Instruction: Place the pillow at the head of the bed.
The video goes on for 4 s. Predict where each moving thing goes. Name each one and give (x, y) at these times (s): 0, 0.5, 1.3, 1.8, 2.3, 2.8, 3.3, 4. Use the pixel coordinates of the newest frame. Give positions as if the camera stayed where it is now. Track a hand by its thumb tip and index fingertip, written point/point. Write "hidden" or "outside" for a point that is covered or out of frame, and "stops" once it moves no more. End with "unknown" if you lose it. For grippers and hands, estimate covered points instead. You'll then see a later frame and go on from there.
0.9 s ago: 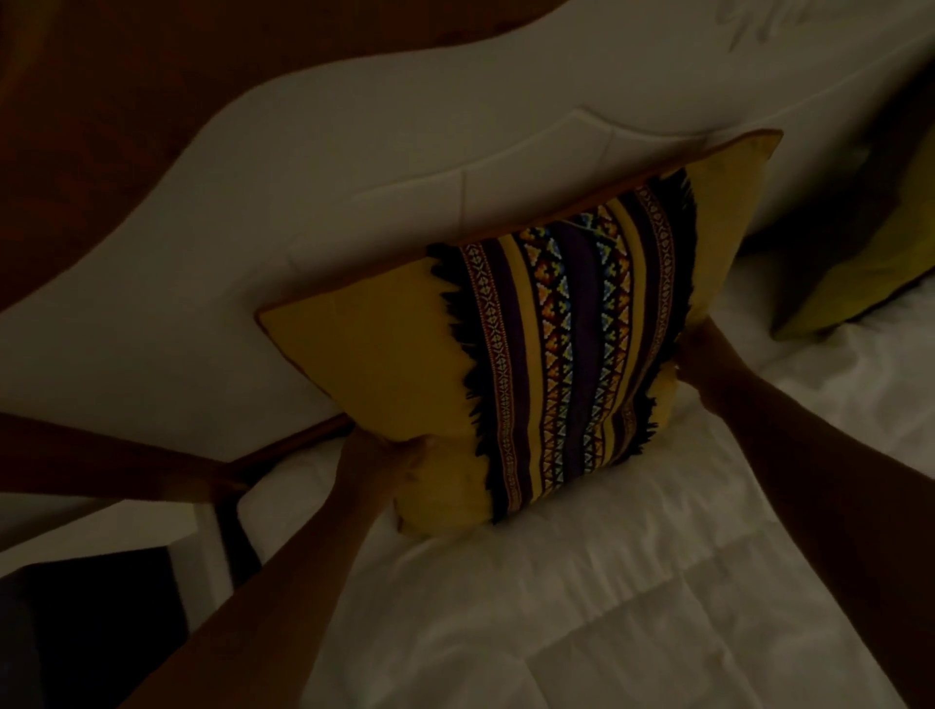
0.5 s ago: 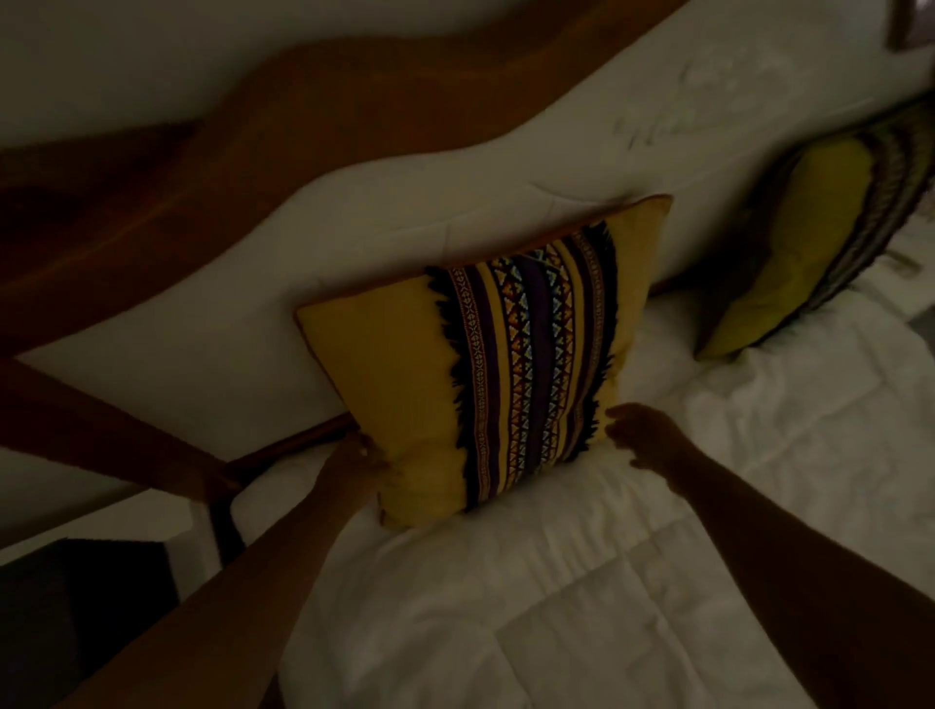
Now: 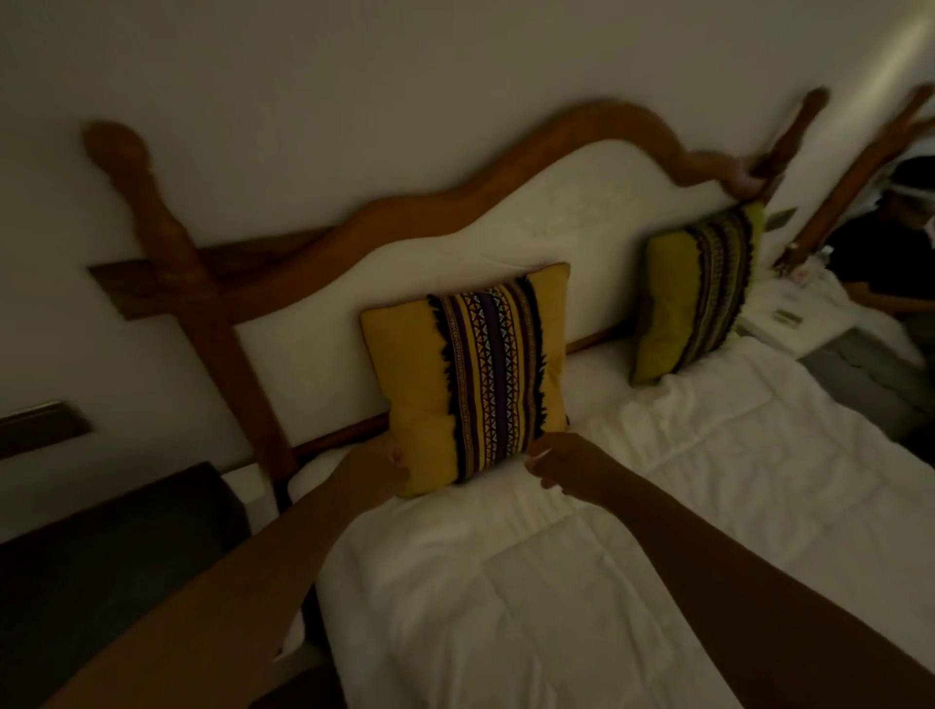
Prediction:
yellow pillow with purple patterned stripe: (472, 380) (472, 380) (472, 380) (472, 380) (472, 380) (473, 377) (458, 379) (409, 415)
left hand: (404, 465)/(406, 464) (367, 612)/(346, 617) (349, 663)/(320, 607) (385, 471)/(373, 469) (412, 426)/(395, 401) (423, 407)/(407, 404) (403, 419)/(390, 410) (349, 441)/(327, 441)
right hand: (531, 465)/(532, 462) (580, 588)/(594, 582) (576, 611)/(590, 567) (548, 462)/(559, 453) (547, 395)/(558, 392) (549, 364)/(557, 352) (532, 364)/(533, 350) (477, 391)/(484, 378)

